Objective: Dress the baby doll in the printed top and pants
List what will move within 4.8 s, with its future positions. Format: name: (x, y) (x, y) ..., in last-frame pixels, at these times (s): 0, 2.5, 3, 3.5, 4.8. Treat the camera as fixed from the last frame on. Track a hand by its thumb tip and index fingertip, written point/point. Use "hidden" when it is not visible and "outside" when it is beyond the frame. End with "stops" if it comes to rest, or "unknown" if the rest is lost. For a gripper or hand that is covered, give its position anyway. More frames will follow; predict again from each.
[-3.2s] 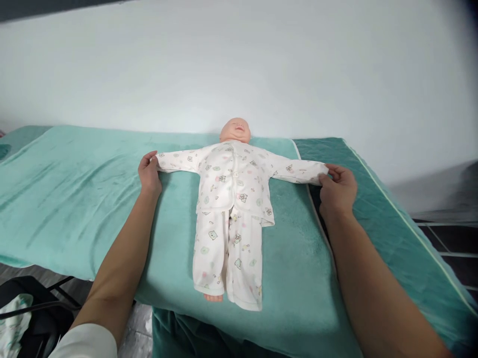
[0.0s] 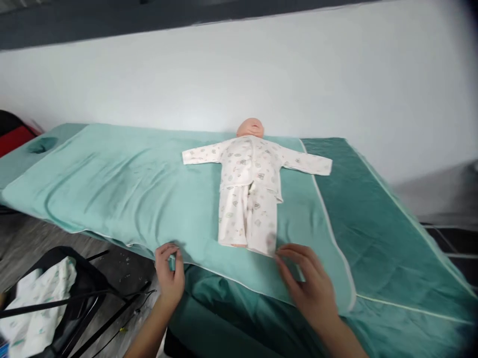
white clothes bundle with teal prints: (39, 303) (394, 194) (358, 214) stops
left hand: (178, 257)/(179, 252) (236, 195)/(238, 182) (243, 152)/(248, 145) (251, 138)/(255, 135) (251, 139)/(254, 135)
right hand: (278, 258)/(276, 253) (380, 189)/(402, 164) (310, 193)/(313, 169) (257, 140)/(255, 135) (258, 141)/(254, 137)

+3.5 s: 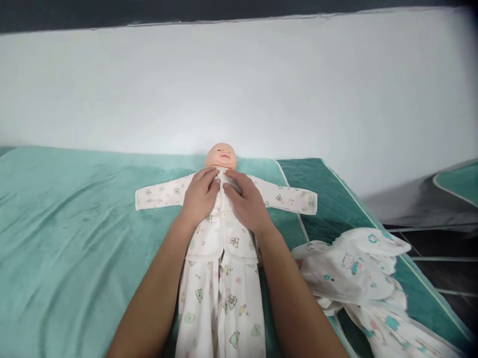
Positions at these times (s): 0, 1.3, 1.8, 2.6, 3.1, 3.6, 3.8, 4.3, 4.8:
left hand: (218, 180)/(223, 172) (217, 180)/(222, 173) (218, 180)/(224, 174) (218, 182)/(229, 173) (220, 187)/(228, 181) (217, 195)/(225, 188) stops
right hand: (226, 184)/(222, 175) (227, 185)/(222, 177) (228, 185)/(224, 176) (227, 185)/(223, 168) (234, 188)/(230, 189) (235, 200)/(226, 196) (233, 201)/(224, 196) (229, 204)/(218, 194) (230, 204)/(219, 193)

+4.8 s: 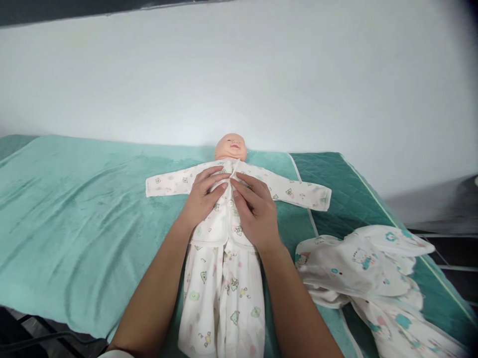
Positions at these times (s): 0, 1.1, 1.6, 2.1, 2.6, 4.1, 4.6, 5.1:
white printed button-up top: (226, 204) (226, 204) (227, 204) (227, 205) (227, 204) (233, 206) (231, 212) (231, 213)
left hand: (225, 184)/(232, 176) (225, 184)/(233, 175) (226, 184)/(234, 177) (226, 184)/(233, 176) (226, 184)/(233, 176) (232, 188)/(239, 188) (233, 202)/(230, 205) (234, 204)/(229, 208)
right hand: (238, 192)/(227, 181) (237, 193)/(225, 182) (238, 191)/(228, 180) (239, 192)/(229, 179) (238, 191)/(228, 179) (249, 188)/(243, 186) (235, 198)/(236, 203) (237, 202)/(236, 206)

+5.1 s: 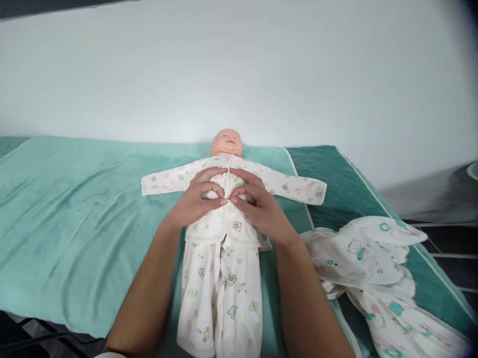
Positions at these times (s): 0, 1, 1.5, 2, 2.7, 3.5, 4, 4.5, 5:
baby doll: (226, 211) (226, 211) (226, 211) (226, 211) (226, 211) (226, 211) (226, 211) (226, 211) (212, 201)
white printed button-up top: (227, 209) (227, 209) (228, 211) (264, 195) (269, 202) (270, 204) (268, 215) (267, 215) (274, 186)
left hand: (229, 200)/(225, 204) (228, 198)/(227, 204) (231, 202)/(226, 202) (166, 168)/(164, 179) (161, 175)/(157, 168) (187, 175)/(197, 163) (173, 176)/(181, 166) (184, 177)/(190, 165) (183, 179)/(187, 166)
right hand: (232, 198)/(232, 202) (230, 200)/(231, 202) (227, 201)/(234, 204) (272, 178)/(275, 186) (291, 186)/(297, 179) (269, 169)/(259, 166) (256, 181)/(251, 167) (257, 178)/(255, 170) (222, 171)/(212, 161)

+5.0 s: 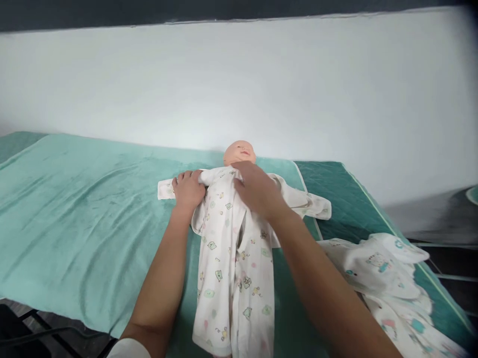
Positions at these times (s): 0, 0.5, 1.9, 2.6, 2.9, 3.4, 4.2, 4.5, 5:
baby doll: (236, 208) (237, 211) (244, 210) (235, 206) (235, 206) (234, 204) (226, 205) (220, 203) (217, 200)
white printed button-up top: (288, 197) (285, 195) (202, 216) (277, 227) (277, 220) (273, 216) (272, 218) (270, 212) (272, 210)
left hand: (198, 184)/(202, 172) (197, 183)/(202, 172) (206, 185)/(206, 174) (196, 183)/(191, 177) (198, 184)/(194, 174) (264, 184)/(265, 182) (270, 193)/(273, 192) (264, 183)/(266, 181) (265, 179)/(268, 173)
right hand: (241, 180)/(230, 170) (206, 183)/(204, 183) (210, 181)/(208, 176) (262, 182)/(258, 173) (282, 189)/(272, 179) (284, 187)/(279, 185) (286, 184)/(284, 187) (294, 182)/(291, 185) (314, 184)/(313, 172)

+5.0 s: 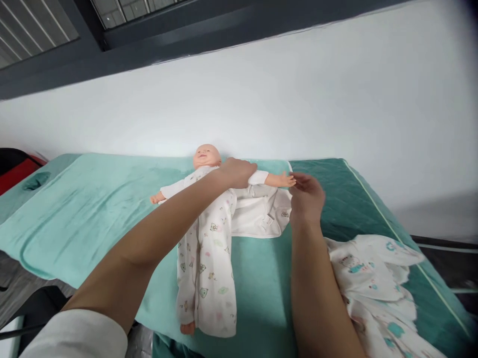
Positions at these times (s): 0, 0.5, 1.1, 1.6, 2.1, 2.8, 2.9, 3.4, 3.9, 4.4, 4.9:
baby doll: (207, 204) (215, 208) (216, 201) (216, 201) (216, 201) (216, 201) (216, 201) (216, 201) (216, 201) (216, 201) (217, 192)
white printed button-up top: (260, 212) (280, 213) stops
white printed pants: (208, 254) (208, 254) (209, 251) (209, 259) (208, 263) (206, 263) (206, 262) (206, 261) (207, 270) (208, 268) (210, 254)
left hand: (244, 184)/(249, 177) (236, 184)/(237, 182) (212, 191)/(207, 185) (219, 200)/(209, 204) (217, 200)/(205, 204) (212, 196)/(200, 200) (212, 195)/(200, 200) (206, 190)/(198, 202) (194, 218)/(184, 233) (191, 217)/(189, 214) (199, 211)/(195, 198)
right hand: (292, 185)/(293, 174) (239, 189)/(237, 176) (218, 205)/(227, 183) (213, 210)/(228, 199) (212, 209)/(226, 209) (230, 225)/(239, 229) (228, 232)/(233, 225) (223, 231)/(228, 228) (227, 227)/(238, 231) (229, 226)/(234, 228) (232, 215)/(238, 223)

